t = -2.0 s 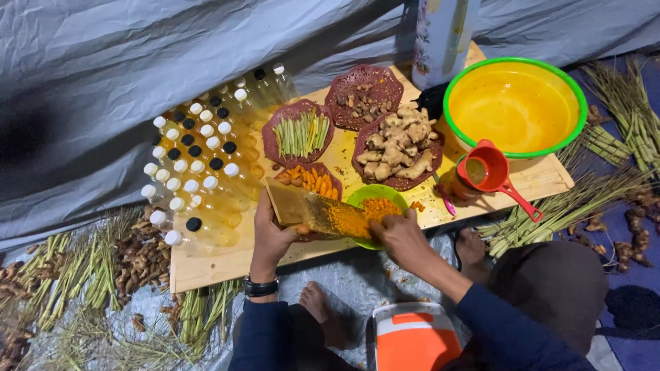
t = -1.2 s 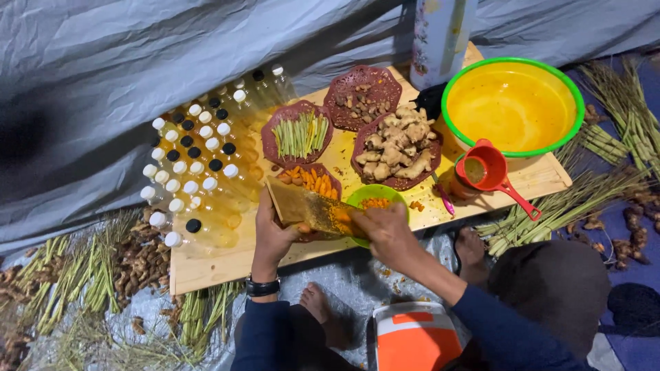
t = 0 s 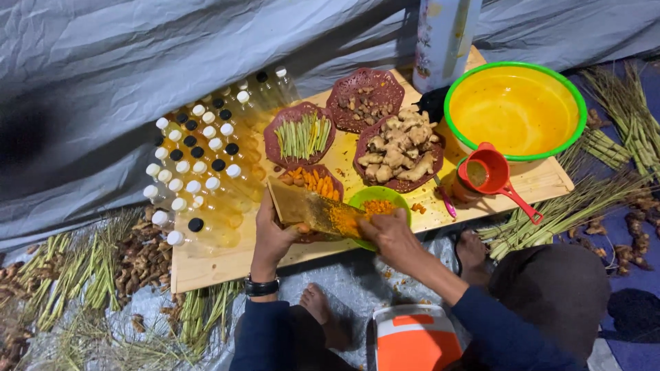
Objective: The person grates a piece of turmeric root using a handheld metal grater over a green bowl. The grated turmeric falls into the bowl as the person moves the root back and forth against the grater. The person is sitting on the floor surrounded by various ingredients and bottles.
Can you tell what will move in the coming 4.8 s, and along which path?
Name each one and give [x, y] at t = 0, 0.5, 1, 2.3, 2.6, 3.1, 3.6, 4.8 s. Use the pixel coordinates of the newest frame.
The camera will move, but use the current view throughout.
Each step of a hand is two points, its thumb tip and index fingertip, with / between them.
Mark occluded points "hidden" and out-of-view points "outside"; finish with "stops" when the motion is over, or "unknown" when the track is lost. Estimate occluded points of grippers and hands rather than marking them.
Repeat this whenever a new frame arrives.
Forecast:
piece of turmeric root: [362, 222] [358, 220] [355, 217] [372, 221] [360, 221] [351, 216] [347, 217] [372, 223]
right hand: [375, 238]/[359, 226] [374, 242]/[357, 224] [372, 234]/[354, 220] [378, 231]/[371, 225] [373, 234]/[361, 229] [372, 232]/[353, 221] [369, 238]/[353, 221] [386, 233]/[376, 228]

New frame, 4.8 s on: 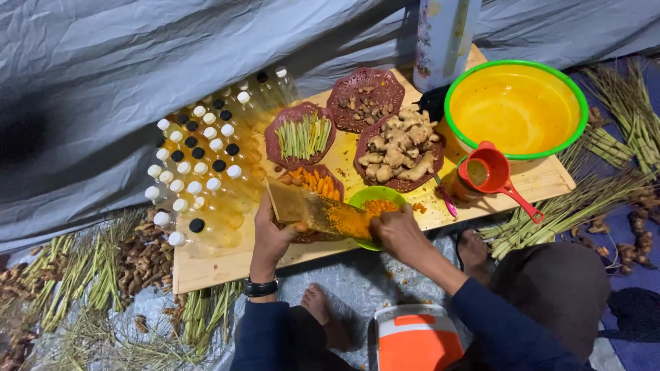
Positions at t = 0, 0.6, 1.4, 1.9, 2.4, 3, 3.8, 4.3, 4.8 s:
piece of turmeric root: [372, 223] [376, 223] [346, 216] [341, 214] [341, 213] [352, 215] stops
right hand: [386, 232]/[376, 227] [383, 231]/[380, 226] [361, 227]/[351, 218] [358, 226]/[350, 218] [356, 225]/[359, 221] [365, 232]/[361, 228] [360, 221]/[359, 216] stops

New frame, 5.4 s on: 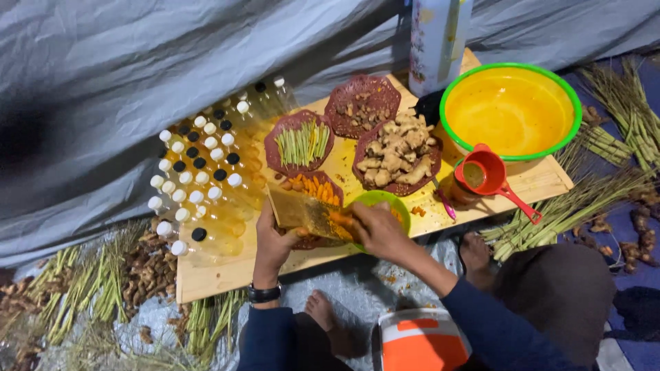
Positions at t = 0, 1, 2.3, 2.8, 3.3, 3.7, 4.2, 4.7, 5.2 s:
piece of turmeric root: [342, 220] [344, 218] [368, 223] [363, 221] [363, 219] [356, 220] [359, 223] [361, 225] [366, 227]
right hand: [353, 222]/[347, 217] [352, 220]/[348, 217] [369, 228]/[366, 222] [364, 221]/[362, 217] [367, 220]/[367, 217] [356, 224]/[353, 221] [355, 227]/[359, 226] [359, 225]/[359, 223] [363, 227]/[365, 228]

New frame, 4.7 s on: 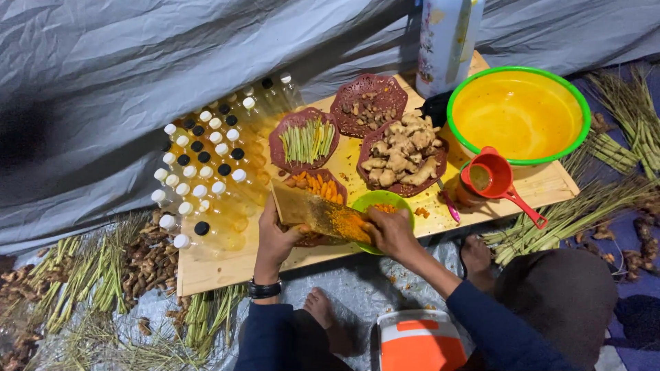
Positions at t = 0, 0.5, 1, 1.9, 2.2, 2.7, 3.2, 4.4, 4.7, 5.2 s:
piece of turmeric root: [366, 226] [371, 228] [367, 232] [346, 226] [380, 233] [375, 234] [377, 233] [360, 228] [356, 227] [355, 227]
right hand: [363, 225]/[364, 224] [367, 228]/[370, 228] [368, 233]/[371, 235] [353, 230]/[356, 230] [381, 236]/[382, 236] [378, 240]/[377, 241] [380, 237]/[382, 239] [366, 236]/[360, 228] [362, 234]/[354, 221] [375, 248]/[358, 230]

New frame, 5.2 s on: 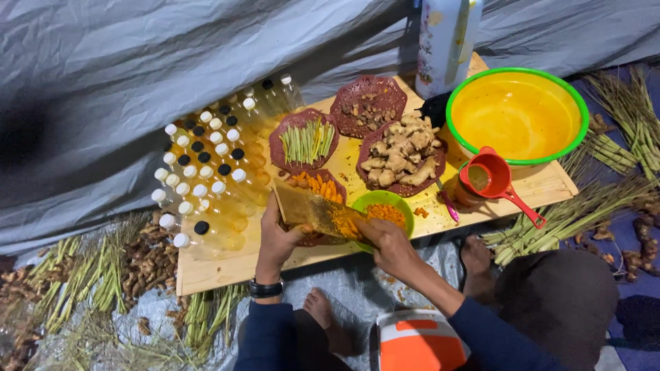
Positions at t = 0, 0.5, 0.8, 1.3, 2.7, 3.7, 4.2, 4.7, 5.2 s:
piece of turmeric root: [354, 226] [360, 225] [365, 227] [367, 228] [366, 227] [371, 226] [366, 223] [373, 221] [363, 218]
right hand: [374, 246]/[357, 228] [380, 238]/[361, 220] [382, 242]/[362, 226] [382, 241]/[363, 227] [379, 235]/[359, 223] [375, 232]/[365, 227] [372, 226]/[362, 222] [375, 220]/[375, 226] [366, 215]/[359, 211]

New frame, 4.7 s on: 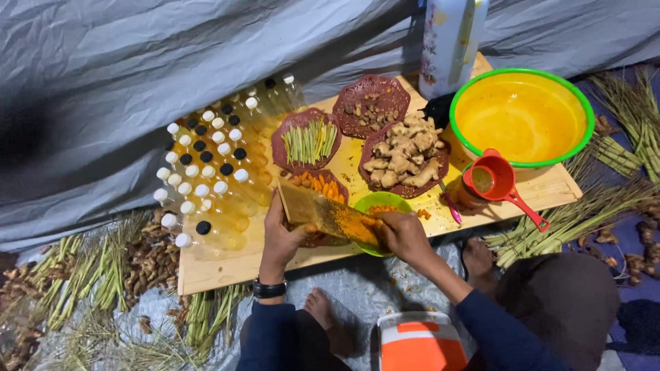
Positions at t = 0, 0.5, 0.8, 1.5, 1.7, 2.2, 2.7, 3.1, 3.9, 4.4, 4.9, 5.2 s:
piece of turmeric root: [376, 225] [367, 222] [367, 222] [372, 223] [349, 218] [351, 222] [361, 222] [353, 223] [350, 220] [344, 221] [350, 221] [349, 219]
left hand: [318, 226]/[288, 181] [317, 228]/[288, 182] [317, 227]/[295, 183] [317, 227]/[294, 182] [316, 227]/[297, 185] [315, 226]/[293, 182] [317, 226]/[288, 180] [316, 230]/[295, 185] [317, 229]/[293, 183] [318, 231]/[292, 185] [315, 230]/[298, 190] [318, 231]/[303, 194]
right hand: [379, 224]/[379, 230] [370, 219]/[363, 215] [370, 224]/[366, 217] [375, 234]/[379, 230] [364, 231]/[364, 226] [369, 233]/[371, 230] [372, 236]/[376, 236] [364, 233]/[368, 233] [362, 228]/[367, 227] [361, 229]/[365, 231] stops

